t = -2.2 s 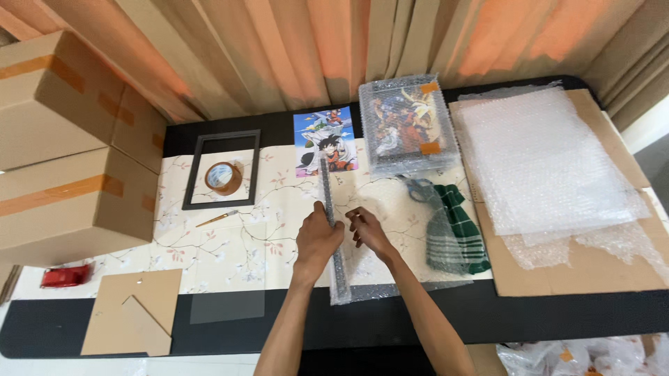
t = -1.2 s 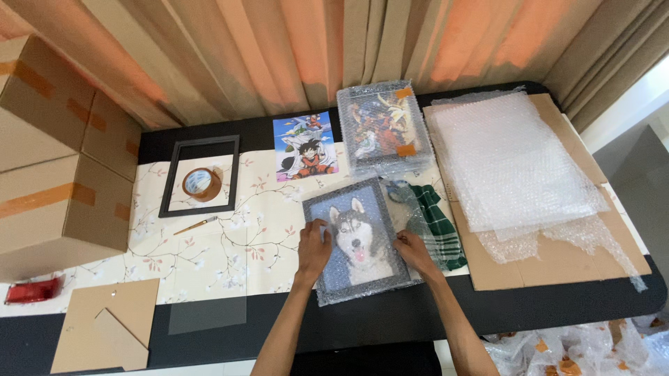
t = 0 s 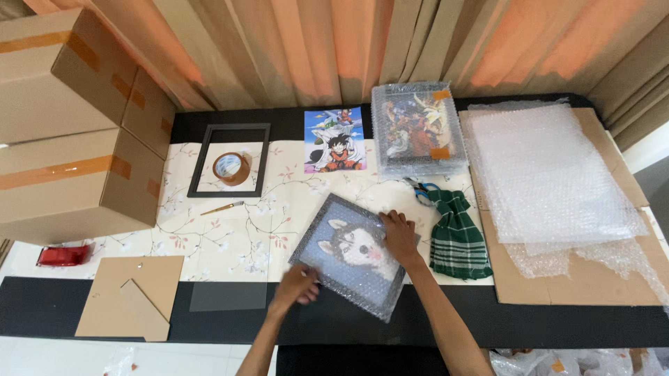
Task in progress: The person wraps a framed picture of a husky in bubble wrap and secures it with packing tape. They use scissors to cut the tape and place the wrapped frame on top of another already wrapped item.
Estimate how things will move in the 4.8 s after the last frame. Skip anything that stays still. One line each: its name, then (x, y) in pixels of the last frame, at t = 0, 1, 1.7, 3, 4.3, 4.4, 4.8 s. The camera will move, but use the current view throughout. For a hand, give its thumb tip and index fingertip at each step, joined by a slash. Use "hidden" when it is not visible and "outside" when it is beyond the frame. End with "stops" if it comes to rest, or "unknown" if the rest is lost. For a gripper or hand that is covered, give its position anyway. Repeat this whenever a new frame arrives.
left hand: (318, 271)/(317, 278) (342, 231)/(346, 212) (314, 230)/(308, 214) (338, 215)/(335, 216) (324, 223)/(330, 221) (323, 227)/(331, 226) (325, 235)/(331, 234)
right hand: (388, 235)/(381, 215) (355, 235)/(356, 213) (402, 225)/(408, 215) (404, 201)/(404, 201) (414, 221)/(405, 217) (416, 224)/(408, 224) (379, 225)/(372, 208)

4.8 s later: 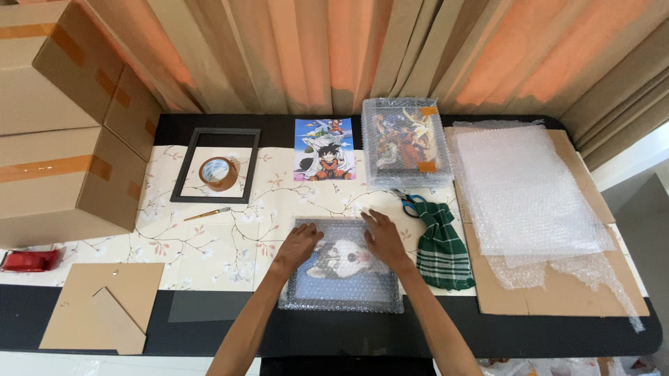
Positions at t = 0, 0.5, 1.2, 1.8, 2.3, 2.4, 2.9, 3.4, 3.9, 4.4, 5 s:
roll of brown packing tape: (218, 173) (218, 173) (218, 173) (216, 170) (232, 165) (251, 168) (336, 230) (339, 229) (342, 230) (340, 236) (337, 236)
left hand: (313, 241)/(319, 241) (321, 241)/(330, 227) (318, 251)/(327, 239) (222, 186)/(213, 172) (225, 187)/(232, 180) (244, 194)/(248, 182) (338, 251)/(330, 247) (333, 236)/(334, 222) (340, 239)/(339, 232) (338, 242)/(338, 241) (342, 248)/(336, 240)
right hand: (367, 232)/(361, 215) (359, 244)/(355, 223) (341, 247)/(340, 227) (338, 240)/(337, 219) (338, 240)/(337, 219) (339, 241)/(337, 221) (345, 235)/(339, 230) (336, 245)/(341, 248) (342, 247)/(347, 250) (341, 253)/(343, 254) (336, 252)/(338, 251)

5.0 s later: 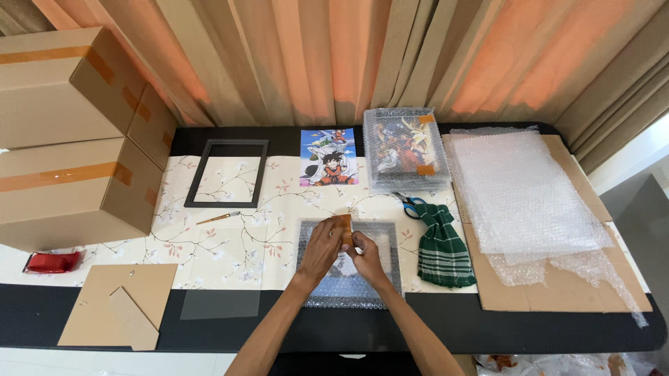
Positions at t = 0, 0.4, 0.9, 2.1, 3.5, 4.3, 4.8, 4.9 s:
roll of brown packing tape: (342, 231) (343, 231) (345, 238) (349, 242) (326, 191) (323, 192) (325, 200) (325, 200)
blue-handled scissors: (408, 204) (408, 204) (408, 204) (408, 204) (413, 198) (393, 196) (356, 195) (354, 196)
left hand: (346, 241)/(341, 234) (341, 239)/(345, 234) (341, 238)/(340, 235) (327, 223)/(325, 217) (324, 189)/(324, 184) (318, 188)/(320, 184) (327, 194)/(326, 190) (326, 193)/(327, 189)
right hand: (341, 246)/(343, 244) (341, 245)/(343, 243) (347, 249)/(351, 248) (350, 249)/(356, 247) (419, 211)/(418, 199) (401, 207)/(403, 189) (363, 207)/(367, 191) (362, 210)/(364, 193)

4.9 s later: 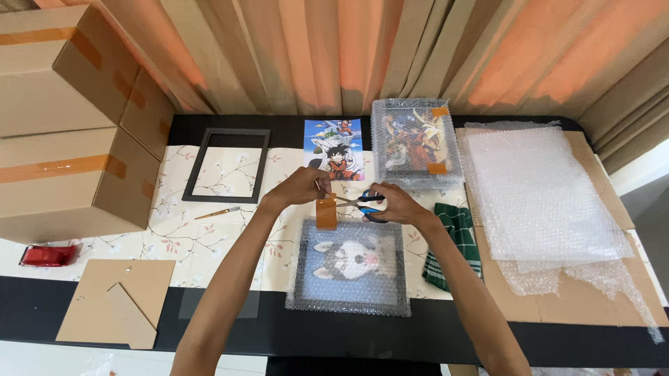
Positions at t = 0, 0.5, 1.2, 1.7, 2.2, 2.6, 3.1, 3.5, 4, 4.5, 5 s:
roll of brown packing tape: (326, 214) (333, 206) (336, 208) (336, 208) (341, 190) (346, 163) stops
blue-handled scissors: (359, 203) (356, 194) (358, 193) (358, 192) (361, 199) (398, 212) (419, 222) stops
small piece of brown tape: hidden hidden hidden hidden (330, 176) (327, 177) (341, 196) (354, 223) (359, 212) (321, 228) (299, 239)
left hand: (328, 197)/(329, 193) (331, 188)/(335, 185) (336, 191)/(338, 188) (335, 187)/(339, 187) (336, 184)/(339, 179) (325, 179)/(319, 173) (340, 196)/(337, 193) (354, 229)/(350, 222) (330, 219)/(335, 207) (299, 250)/(306, 244) (291, 258)/(299, 251)
right hand: (367, 219)/(369, 200) (360, 209)/(366, 195) (362, 205)/(368, 194) (363, 201)/(368, 193) (363, 211)/(369, 197) (405, 224)/(408, 206) (385, 213)/(386, 201) (354, 221)/(357, 222) (361, 204)/(360, 206) (320, 223)/(319, 225) (302, 233)/(297, 233)

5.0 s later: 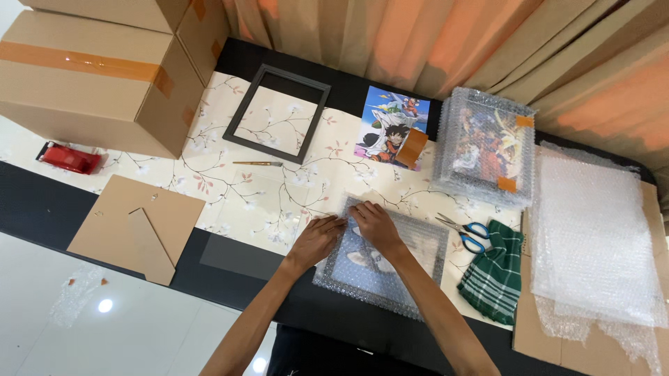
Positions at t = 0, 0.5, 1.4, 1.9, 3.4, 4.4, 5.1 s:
Dragon Ball anime print: (392, 127) (392, 127) (392, 127) (392, 127) (387, 128) (381, 138) (381, 139)
left hand: (337, 236)/(346, 231) (334, 231)/(339, 233) (339, 212)/(349, 211) (372, 183)/(384, 171) (382, 161)/(388, 157) (383, 176)/(388, 160) (383, 176)/(388, 159)
right hand: (356, 214)/(351, 212) (351, 227)/(346, 224) (338, 250)/(342, 222) (412, 165)/(424, 162) (421, 146)/(425, 150) (422, 152)/(425, 151) (426, 145)/(427, 147)

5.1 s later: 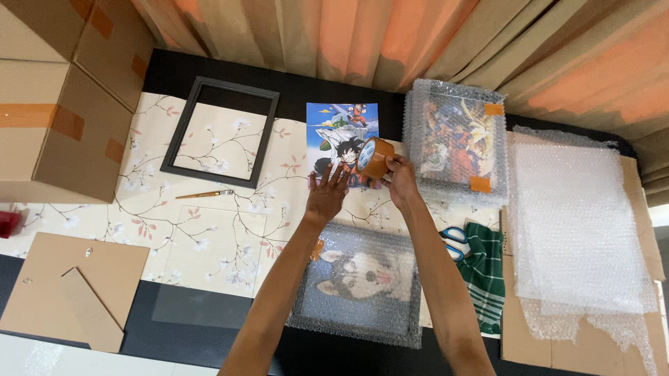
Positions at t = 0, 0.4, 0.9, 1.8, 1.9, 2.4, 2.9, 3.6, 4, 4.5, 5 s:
roll of brown packing tape: (375, 158) (376, 158) (377, 161) (376, 171) (377, 171) (378, 173) (379, 173) stops
right hand: (386, 155)/(388, 156) (388, 156)/(390, 156) (392, 160)/(392, 160) (393, 159)/(394, 169) (393, 158)/(394, 169) (395, 162)/(396, 170) (397, 163)/(397, 171) (398, 165)/(399, 173) stops

